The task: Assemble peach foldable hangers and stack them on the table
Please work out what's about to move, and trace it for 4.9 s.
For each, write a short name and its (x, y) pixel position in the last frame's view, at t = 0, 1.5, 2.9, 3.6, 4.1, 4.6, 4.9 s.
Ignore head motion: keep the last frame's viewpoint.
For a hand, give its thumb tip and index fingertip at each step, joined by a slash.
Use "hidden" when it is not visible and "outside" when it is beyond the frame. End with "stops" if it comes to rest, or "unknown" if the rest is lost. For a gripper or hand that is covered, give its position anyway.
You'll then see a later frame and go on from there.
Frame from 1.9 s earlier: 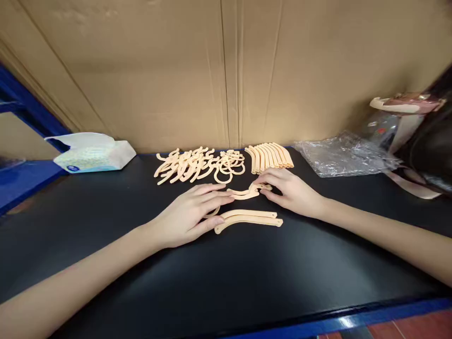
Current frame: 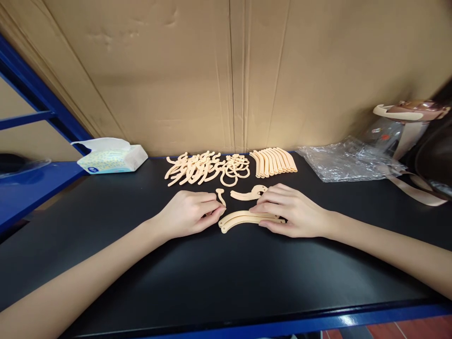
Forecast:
peach hanger hook: (222, 201) (212, 207) (239, 214) (254, 235) (264, 214) (265, 213) (262, 205)
long peach hanger arm: (247, 219) (245, 213) (249, 211) (237, 213) (243, 213) stops
long peach hanger arm: (246, 214) (244, 207) (247, 206) (236, 207) (249, 214) stops
left hand: (222, 208)/(220, 212) (200, 223)/(199, 224) (229, 223)/(224, 231) (243, 245)/(235, 249) (231, 222)/(234, 214) (229, 214)/(228, 210) (234, 224)/(230, 215)
right hand: (262, 223)/(253, 216) (263, 209)/(257, 211) (262, 219)/(251, 216) (266, 222)/(251, 220) (266, 200)/(258, 202) stops

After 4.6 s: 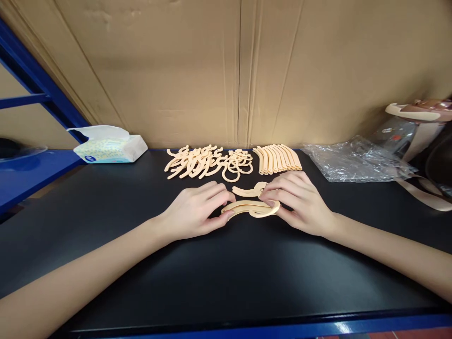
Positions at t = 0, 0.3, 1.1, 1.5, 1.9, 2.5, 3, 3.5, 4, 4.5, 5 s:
peach hanger hook: (270, 210) (268, 202) (274, 176) (272, 180) (270, 180) (268, 184) stops
long peach hanger arm: (246, 209) (246, 209) (258, 217) (263, 243) (195, 229) (210, 212) (216, 213) (220, 207) (223, 214) (226, 212) (226, 210)
left hand: (232, 210)/(231, 206) (236, 220)/(232, 211) (233, 221)/(226, 220) (237, 217)/(232, 218) (229, 183)/(229, 193) (233, 209)/(233, 210) (233, 219)/(248, 214) (238, 221)/(252, 208) (242, 225)/(252, 213) (239, 221)/(256, 210) (242, 219)/(252, 207)
right hand: (271, 198)/(264, 201) (271, 199)/(264, 201) (272, 186)/(275, 186) (270, 190)/(271, 190) (268, 190)/(270, 192) (266, 189)/(266, 194) (265, 192)/(263, 193) (265, 194)/(264, 194) (265, 196)/(266, 194) (265, 196)/(261, 188) (266, 197)/(261, 187)

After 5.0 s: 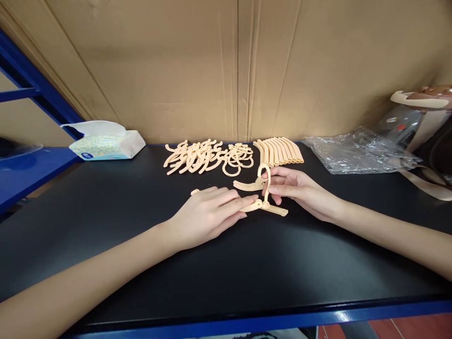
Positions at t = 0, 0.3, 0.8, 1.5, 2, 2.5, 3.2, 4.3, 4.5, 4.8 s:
peach hanger hook: (268, 179) (268, 179) (268, 179) (268, 179) (268, 178) (268, 178) (270, 174) (262, 183) stops
left hand: (243, 213)/(254, 200) (244, 217)/(256, 202) (246, 217)/(256, 201) (244, 213)/(256, 199) (245, 214)/(257, 202) (244, 214)/(257, 204) (244, 212)/(252, 200) (251, 219)/(258, 208) (250, 218)/(261, 203) (247, 217)/(265, 208)
right hand: (268, 190)/(262, 180) (267, 188)/(262, 179) (266, 189)/(264, 182) (267, 187)/(261, 179) (267, 186)/(263, 180) (266, 189)/(266, 184) (270, 182)/(263, 165) (262, 192)/(253, 177) stops

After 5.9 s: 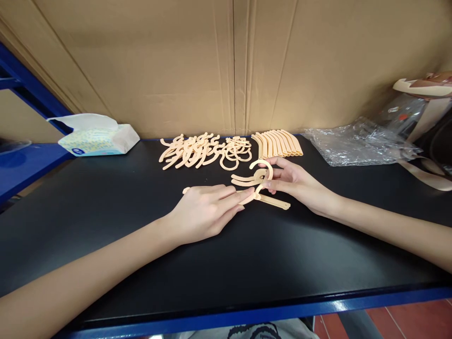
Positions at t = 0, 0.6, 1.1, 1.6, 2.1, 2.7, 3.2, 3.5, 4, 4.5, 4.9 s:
peach hanger hook: (268, 173) (224, 153) (225, 162) (232, 172) (235, 173) (237, 175) (236, 176) (234, 175) (239, 173) (230, 171) (232, 173)
long peach hanger arm: (222, 200) (215, 188) (198, 213) (196, 217) (197, 217) (201, 224) (202, 224) (204, 222) (211, 213) (200, 208) (203, 204)
long peach hanger arm: (264, 199) (253, 194) (254, 192) (257, 197) (257, 200) (257, 203) (258, 207) (258, 208) (257, 206) (259, 200) (263, 186)
left hand: (240, 204)/(253, 191) (227, 189)/(227, 173) (228, 182)/(226, 191) (232, 187)/(238, 190) (233, 189)/(239, 189) (238, 200)/(241, 203) (240, 202)/(238, 208) (242, 201)/(234, 209) (236, 195)/(242, 197) (238, 197)/(220, 217) (234, 198)/(216, 213)
right hand: (261, 183)/(259, 167) (258, 201)/(254, 189) (266, 190)/(259, 196) (259, 203)/(261, 202) (259, 205)/(259, 205) (259, 208)/(259, 207) (258, 211)/(258, 211) (257, 214)/(260, 213) (256, 209)/(258, 213) (258, 201)/(261, 208) (270, 197)/(269, 200)

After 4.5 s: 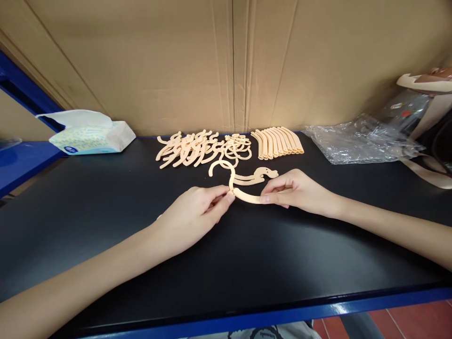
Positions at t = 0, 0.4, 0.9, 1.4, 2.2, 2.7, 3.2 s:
peach hanger hook: (230, 169) (232, 172) (250, 181) (249, 183) (253, 179) (259, 175) (260, 173)
long peach hanger arm: (199, 209) (202, 204) (210, 213) (215, 216) (256, 211) (260, 195) (261, 193)
long peach hanger arm: (260, 200) (264, 186) (262, 184) (258, 185) (251, 172) (258, 167) (260, 165)
pair of short peach hanger clips: (255, 177) (255, 177) (255, 177) (255, 177) (255, 177) (252, 180) (225, 184)
left hand: (238, 197)/(219, 217) (234, 198)/(216, 213) (240, 215)/(238, 219) (243, 221)/(230, 230) (244, 217)/(248, 206) (246, 216)/(248, 183) (231, 203)/(205, 202)
right hand: (259, 201)/(262, 207) (271, 197)/(271, 200) (264, 206)/(249, 193) (263, 210)/(249, 197) (266, 184)/(272, 188) (278, 173)/(274, 178) (277, 173)/(273, 176)

